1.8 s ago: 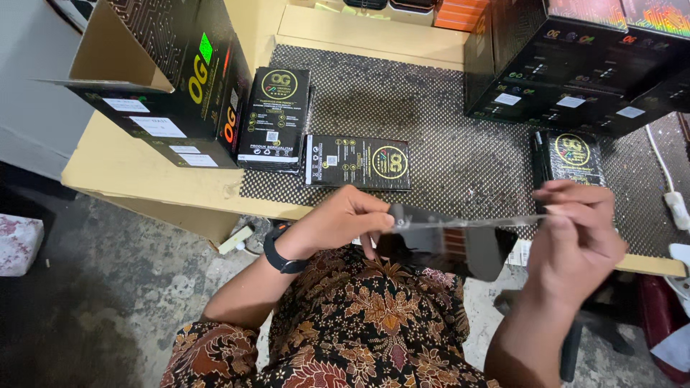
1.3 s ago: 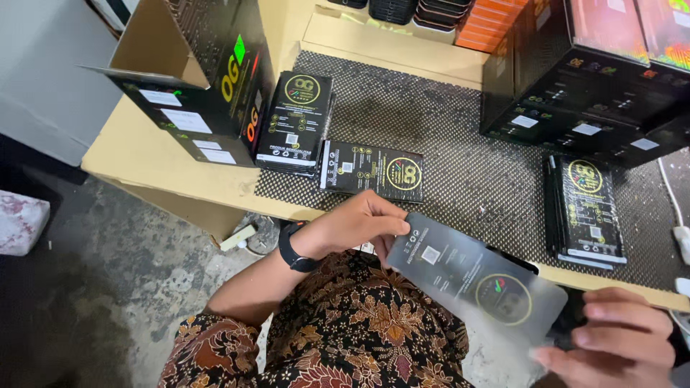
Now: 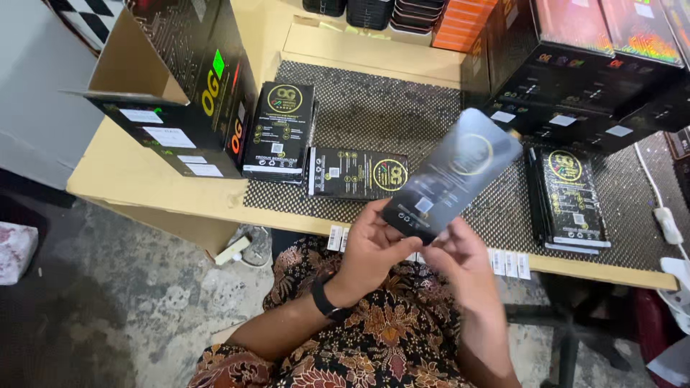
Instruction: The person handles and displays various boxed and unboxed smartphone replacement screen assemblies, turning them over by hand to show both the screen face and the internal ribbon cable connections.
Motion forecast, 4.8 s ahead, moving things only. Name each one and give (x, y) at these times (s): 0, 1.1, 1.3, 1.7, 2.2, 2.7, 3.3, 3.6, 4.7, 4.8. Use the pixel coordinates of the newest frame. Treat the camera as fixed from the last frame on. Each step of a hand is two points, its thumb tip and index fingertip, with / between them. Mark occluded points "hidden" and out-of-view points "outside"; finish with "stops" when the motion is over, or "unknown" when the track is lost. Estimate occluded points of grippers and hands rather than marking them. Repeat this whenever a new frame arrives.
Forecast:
phone screen assembly with printed OG film: (451, 176) (441, 182) (442, 183) (450, 191) (461, 210) (459, 205) (394, 183) (393, 178) (437, 206) (436, 216)
small white barcode sticker: hidden hidden hidden hidden hidden hidden hidden hidden (487, 277) (444, 257)
left hand: (420, 245)/(407, 208) (422, 252)/(400, 219) (423, 252)/(400, 221) (425, 258)/(405, 226) (433, 247)/(432, 225) (412, 243)/(417, 192) (386, 252)/(412, 199) (381, 258)/(418, 191) (413, 286)/(433, 233) (404, 290)/(423, 243)
right hand: (431, 249)/(430, 216) (440, 216)/(431, 204) (469, 210)/(440, 231) (473, 185)/(460, 174) (468, 228)/(470, 204) (461, 230)/(465, 202) (395, 289)/(394, 272) (387, 313)/(381, 304) (496, 289)/(495, 284) (451, 263)/(460, 264)

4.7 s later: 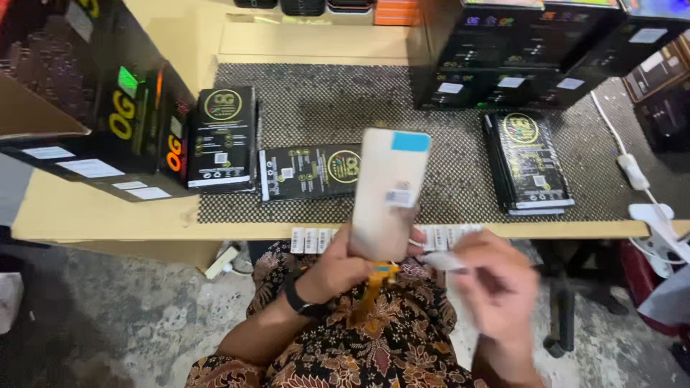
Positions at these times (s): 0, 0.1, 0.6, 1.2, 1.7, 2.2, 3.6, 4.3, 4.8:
phone screen assembly with printed OG film: (388, 195) (394, 204) (383, 210) (366, 192) (454, 222) (493, 202) hidden hidden hidden
black and gold OG packet: (312, 171) (312, 171) (312, 171) (312, 171) (312, 171) (332, 181) (248, 148) (218, 143) (218, 143)
black and gold OG packet: (532, 160) (532, 160) (532, 160) (532, 160) (532, 160) (532, 160) (528, 154) (388, 231) (311, 186)
small white barcode sticker: (442, 260) (396, 247) (377, 233) (362, 221) hidden hidden hidden hidden hidden
left hand: (376, 280)/(388, 222) (372, 283)/(384, 233) (374, 289)/(393, 243) (354, 273)/(378, 213) (408, 280)/(433, 218) (359, 223)/(384, 168) (275, 178)/(246, 162) (351, 235)/(391, 211) (363, 248)/(361, 193)
right hand: (450, 270)/(451, 266) (402, 252)/(413, 251) (383, 227)/(415, 236) (392, 339)/(399, 313) (432, 265)/(439, 232) (472, 240)/(491, 199) (520, 168)/(551, 137) (427, 250)/(417, 236) (505, 205)/(502, 220)

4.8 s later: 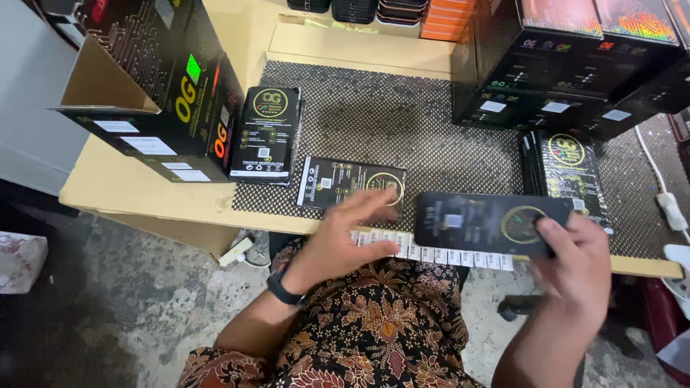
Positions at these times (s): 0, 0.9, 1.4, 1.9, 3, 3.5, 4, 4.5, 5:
phone screen assembly with printed OG film: (491, 224) (448, 185) (451, 222) (430, 232) (432, 223) (421, 224) (410, 232) (432, 189) (422, 175)
left hand: (398, 253)/(402, 197) (403, 254)/(404, 244) (382, 267)/(388, 259) (350, 254)/(361, 228) (353, 240)/(365, 216) (357, 223)/(372, 206) (356, 197)/(355, 211) (367, 178)/(365, 196) (348, 145)/(348, 166)
right hand: (544, 227)/(538, 242) (413, 264)/(426, 268) (539, 300)/(542, 308) (502, 316)/(499, 315) (505, 294)/(504, 294) (483, 260)/(481, 253) (480, 278)/(477, 274) (523, 176)/(521, 177) (501, 222)/(515, 205)

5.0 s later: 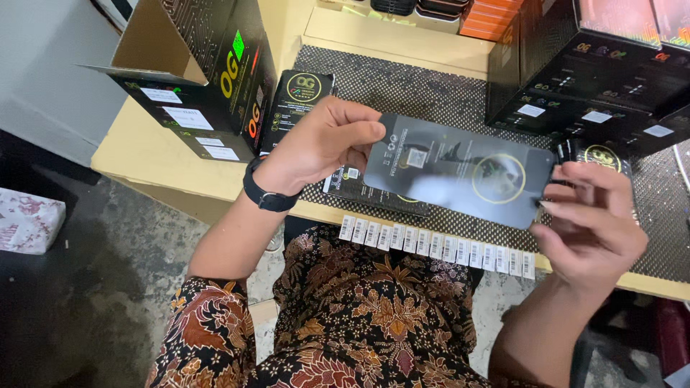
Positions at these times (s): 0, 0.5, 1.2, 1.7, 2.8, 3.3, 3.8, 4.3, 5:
phone screen assembly with printed OG film: (458, 170) (472, 192) (473, 176) (462, 200) (445, 167) (459, 175) (465, 181) (472, 191) (471, 195)
left hand: (387, 133)/(384, 154) (403, 162)/(413, 166) (403, 154)/(415, 154) (389, 183)/(402, 177) (427, 233)/(411, 215) (432, 238)/(419, 219) (439, 248)/(427, 226) (440, 253)/(427, 232) (437, 254)/(426, 235)
right hand: (534, 226)/(552, 209) (582, 204)/(580, 200) (589, 173)/(594, 166) (562, 239)/(562, 239) (432, 233)/(437, 215) (436, 234)/(438, 224) (477, 222)/(452, 241) (483, 225)/(457, 213) (500, 224)/(470, 209)

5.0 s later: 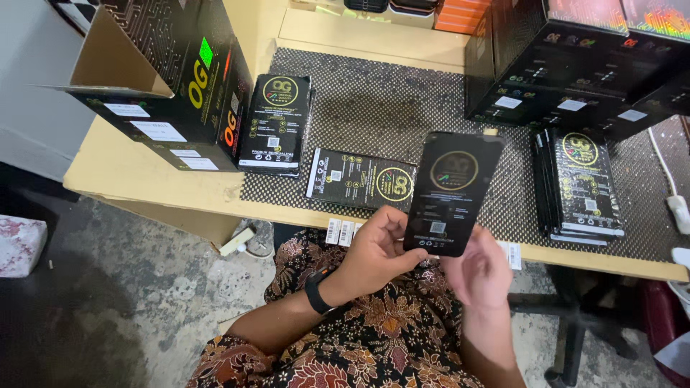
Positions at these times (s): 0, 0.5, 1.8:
left hand: (423, 255)/(411, 236) (425, 254)/(413, 233) (420, 233)/(432, 224)
right hand: (481, 222)/(451, 209) (488, 234)/(455, 212) (465, 203)/(462, 184)

